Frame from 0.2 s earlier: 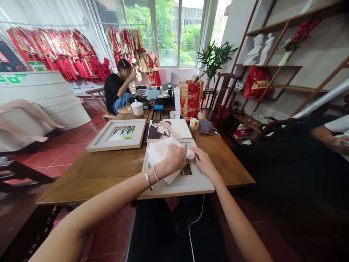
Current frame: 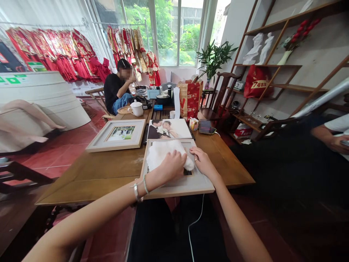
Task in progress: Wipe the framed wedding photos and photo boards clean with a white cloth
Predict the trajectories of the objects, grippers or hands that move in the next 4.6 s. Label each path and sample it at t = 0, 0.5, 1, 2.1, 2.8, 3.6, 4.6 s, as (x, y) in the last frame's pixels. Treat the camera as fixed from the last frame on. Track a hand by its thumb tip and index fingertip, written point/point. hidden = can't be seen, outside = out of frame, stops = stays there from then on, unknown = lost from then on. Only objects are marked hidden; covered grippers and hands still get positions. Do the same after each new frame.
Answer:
white cloth: (168, 156) (169, 182) (155, 144) (155, 153) (155, 173) (163, 157) (182, 192)
left hand: (182, 167)/(183, 161) (169, 204)/(185, 184) (158, 155)/(165, 143) (160, 163)/(167, 149) (160, 183)/(172, 168) (171, 171)/(175, 153) (192, 218)/(198, 184)

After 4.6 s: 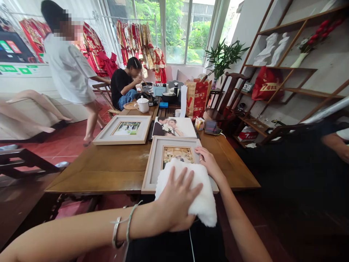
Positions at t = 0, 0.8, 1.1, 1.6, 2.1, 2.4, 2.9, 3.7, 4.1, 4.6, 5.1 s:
white cloth: (185, 191) (183, 137) (180, 151) (192, 185) (177, 157) (177, 143) (183, 175) (169, 162) (167, 146) (163, 155) (164, 190)
left hand: (195, 217)/(202, 184) (183, 149)/(195, 145) (186, 160)/(191, 156) (207, 209)/(210, 188) (187, 170)/(190, 156) (182, 154)/(192, 144) (194, 186)/(201, 175) (176, 177)/(187, 162) (172, 156)/(181, 146) (169, 164)/(180, 156) (158, 208)/(185, 189)

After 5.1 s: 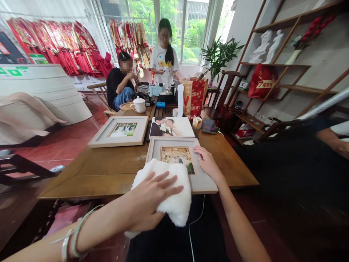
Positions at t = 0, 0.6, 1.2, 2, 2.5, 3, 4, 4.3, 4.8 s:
white cloth: (162, 192) (157, 141) (160, 175) (168, 141) (175, 174) (175, 166) (180, 141) (182, 164) (193, 191)
left hand: (157, 211)/(184, 189) (162, 148)/(169, 138) (164, 199)/(180, 177) (172, 152)/(180, 141) (184, 189)/(192, 176) (183, 179)/(189, 165) (184, 151)/(192, 148) (192, 176)/(194, 165) (209, 212)/(210, 185)

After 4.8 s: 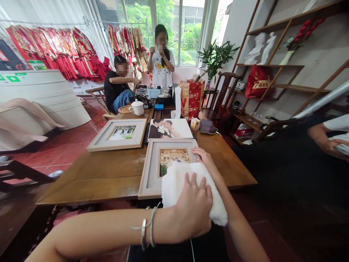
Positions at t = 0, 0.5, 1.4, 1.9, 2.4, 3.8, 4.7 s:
white cloth: (192, 192) (172, 148) (181, 187) (173, 158) (173, 149) (165, 143) (167, 190)
left hand: (208, 213)/(209, 186) (179, 158)/(187, 147) (189, 207)/(201, 188) (180, 172)/(187, 157) (181, 160)/(187, 150) (170, 155)/(178, 141) (175, 213)/(187, 185)

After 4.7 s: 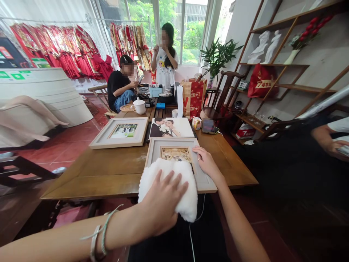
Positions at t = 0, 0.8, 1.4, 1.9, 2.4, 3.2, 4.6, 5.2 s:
white cloth: (168, 188) (161, 147) (160, 171) (162, 184) (159, 144) (160, 194) (171, 186) (169, 148)
left hand: (175, 211)/(188, 183) (165, 155)/(175, 145) (166, 185)/(179, 171) (165, 195)/(181, 173) (161, 151)/(170, 139) (155, 209)/(178, 185) (176, 209)/(188, 185) (174, 158)/(181, 146)

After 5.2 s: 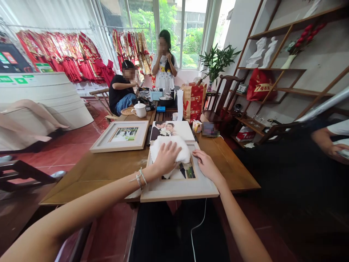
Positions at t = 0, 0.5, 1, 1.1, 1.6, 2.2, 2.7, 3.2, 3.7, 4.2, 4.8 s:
white cloth: (170, 151) (181, 144) (185, 168) (189, 181) (182, 183) (165, 148) (149, 194) (102, 176) (99, 179) stops
wood-framed wedding photo with golden arch: (178, 167) (178, 167) (178, 167) (178, 167) (178, 167) (178, 167) (178, 167) (177, 167) (177, 166) (156, 144) (118, 128)
left hand: (175, 162)/(182, 149) (186, 150)/(195, 146) (198, 182)/(199, 170) (204, 201)/(206, 182) (186, 198)/(198, 184) (167, 159)/(178, 149) (138, 198)/(162, 189) (109, 191)/(122, 170) (153, 186)/(151, 180) (116, 172)/(119, 161) (95, 137)/(99, 140)
right hand: (200, 160)/(190, 155) (200, 160)/(191, 158) (197, 160)/(190, 156) (198, 158)/(191, 155) (198, 159)/(190, 157) (199, 159)/(190, 155) (199, 159)/(191, 155) (205, 166)/(205, 157) (210, 180)/(210, 173) unknown

